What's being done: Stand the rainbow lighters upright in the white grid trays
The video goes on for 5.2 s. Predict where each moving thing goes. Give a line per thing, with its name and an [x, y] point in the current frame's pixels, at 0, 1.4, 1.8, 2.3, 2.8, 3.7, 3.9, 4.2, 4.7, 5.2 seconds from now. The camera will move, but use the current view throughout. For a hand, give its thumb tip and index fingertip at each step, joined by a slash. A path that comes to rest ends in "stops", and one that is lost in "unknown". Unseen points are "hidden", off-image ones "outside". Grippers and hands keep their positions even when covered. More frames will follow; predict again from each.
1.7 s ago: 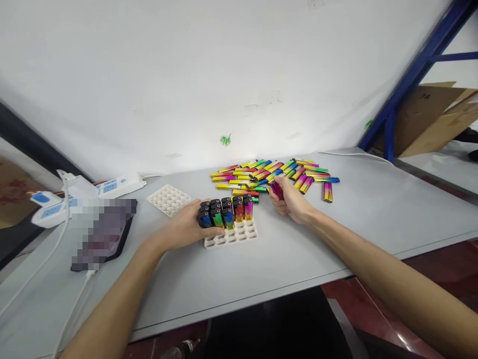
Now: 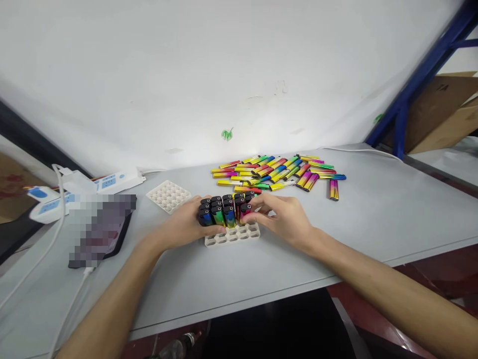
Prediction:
red and gold lighter: hidden hidden [277, 175] [278, 176] [271, 171] [280, 174] [280, 176] [279, 178] [275, 182] [268, 191]
right hand: [242, 218]/[249, 212] [264, 174]/[263, 176] [273, 181]/[274, 173] [278, 173]/[282, 180] [272, 171]/[274, 171] [277, 159]/[283, 182] [277, 163]/[286, 181] [275, 163]/[283, 183] [270, 170]/[279, 187] [265, 184]/[272, 191]

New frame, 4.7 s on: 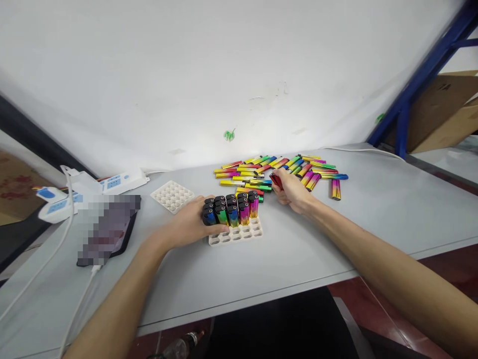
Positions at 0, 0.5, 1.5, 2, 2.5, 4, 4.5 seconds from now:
white grid tray: [235, 227] [235, 227] [235, 227] [235, 227] [233, 229] [244, 216] [244, 216]
magenta and gold lighter: [244, 213] [244, 213] [244, 213] [244, 213] [243, 214] [253, 201] [253, 202]
red and gold lighter: [277, 182] [271, 191] [256, 211] [255, 211] [254, 212] [262, 199] [262, 199]
left hand: [229, 227]/[220, 211] [229, 227]/[221, 211] [229, 227]/[222, 211] [229, 228]/[222, 211] [228, 229]/[224, 212] [241, 217]/[233, 202] [237, 242]/[227, 211]
right hand: [273, 170]/[281, 187] [267, 184]/[274, 191] [256, 220]/[265, 204] [252, 218]/[268, 206] [270, 174]/[276, 189] [272, 162]/[270, 176] [280, 161]/[287, 184]

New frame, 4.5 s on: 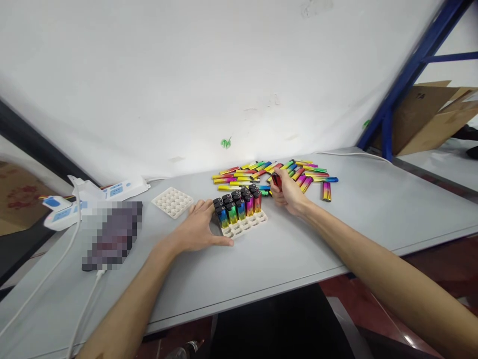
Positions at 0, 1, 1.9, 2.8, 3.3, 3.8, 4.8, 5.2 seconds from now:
red and gold lighter: [277, 182] [273, 188] [226, 222] stops
red and gold lighter: hidden hidden hidden hidden [310, 169] [262, 176] [276, 183] [279, 184]
left hand: [235, 243]/[225, 215] [235, 243]/[225, 216] [235, 245]/[223, 224] [233, 230]/[225, 219] stops
right hand: [274, 167]/[281, 188] [271, 170]/[267, 190] [228, 224]/[227, 219] [307, 169]/[308, 175] [310, 171]/[312, 170] [270, 172]/[269, 167] [272, 171]/[275, 190] [275, 175]/[279, 191]

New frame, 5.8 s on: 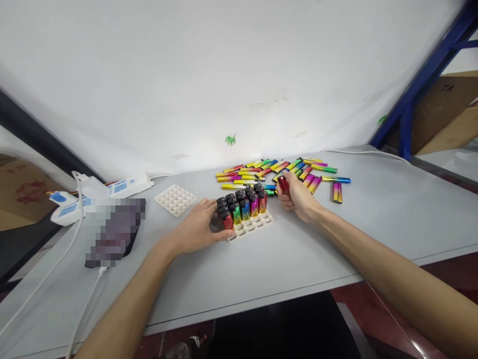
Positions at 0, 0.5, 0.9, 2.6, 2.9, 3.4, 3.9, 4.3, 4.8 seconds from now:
red and gold lighter: [284, 185] [258, 209] [238, 218] [236, 214] [236, 215] [234, 218] stops
red and gold lighter: hidden hidden hidden [293, 163] [274, 179] [275, 188] [277, 191] [281, 187] [279, 188]
left hand: [236, 231]/[228, 217] [236, 231]/[227, 215] [238, 233]/[229, 214] [241, 222]/[222, 189] [241, 223]/[233, 209] [240, 225]/[230, 214] [240, 227]/[234, 209] [239, 228]/[233, 200] [243, 231]/[234, 197]
right hand: [282, 172]/[282, 190] [261, 206]/[263, 207] [244, 216]/[241, 216] [284, 166]/[285, 160] [269, 175]/[270, 157] [269, 176]/[264, 189] [268, 177]/[272, 188] [277, 169]/[283, 196] [275, 175]/[283, 195]

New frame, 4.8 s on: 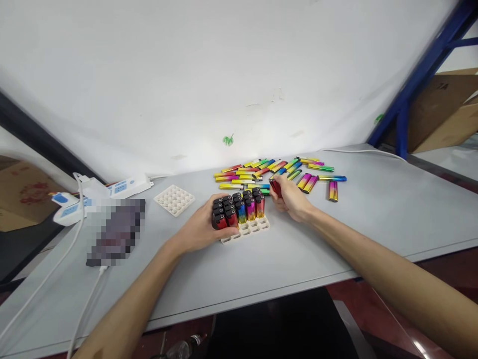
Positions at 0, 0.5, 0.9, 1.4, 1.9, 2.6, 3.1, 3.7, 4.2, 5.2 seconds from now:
white grid tray: [243, 223] [243, 223] [243, 223] [243, 223] [243, 223] [232, 239] [235, 236] [241, 224] stops
magenta and gold lighter: [251, 209] [251, 209] [251, 209] hidden hidden [243, 229] [246, 226] [250, 212] stops
red and gold lighter: [260, 206] [260, 206] [260, 206] hidden hidden [255, 228] [257, 225] [259, 209] stops
red and gold lighter: [221, 221] [221, 221] [221, 221] [221, 221] [221, 221] [205, 233] [210, 229] [219, 221] stops
red and gold lighter: [232, 218] [232, 218] [232, 218] [232, 218] [232, 218] [217, 234] [222, 231] [230, 219] stops
red and gold lighter: [276, 187] [275, 188] [272, 186] [251, 211] [243, 216] [230, 235] [234, 232] [242, 219] stops
green and gold lighter: hidden hidden hidden hidden hidden hidden [266, 192] [274, 186] stops
left hand: [239, 229]/[232, 197] [238, 226]/[232, 198] [239, 225]/[232, 199] [238, 226]/[232, 199] [238, 227]/[232, 198] [223, 244]/[224, 223] [230, 240]/[227, 221] [236, 228]/[231, 204] stops
right hand: [272, 175]/[280, 194] [271, 177]/[279, 195] [265, 177]/[268, 190] [252, 216]/[255, 202] [246, 220]/[249, 217] [283, 179]/[286, 185] [261, 202]/[262, 198] [264, 182]/[268, 186] [274, 171]/[281, 195] [273, 175]/[278, 197]

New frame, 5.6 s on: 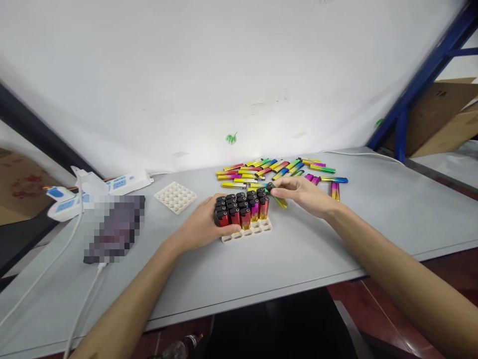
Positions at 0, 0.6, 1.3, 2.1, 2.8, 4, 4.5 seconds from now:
green and gold lighter: [277, 195] [261, 210] [257, 215] stops
gold rainbow lighter: hidden hidden hidden hidden [283, 171] [291, 181] [290, 180]
right hand: [272, 192]/[277, 197] [263, 212]/[270, 204] [259, 216]/[260, 207] [299, 158]/[297, 165] [284, 176]/[278, 171] [287, 169]/[297, 188] [286, 167]/[296, 190]

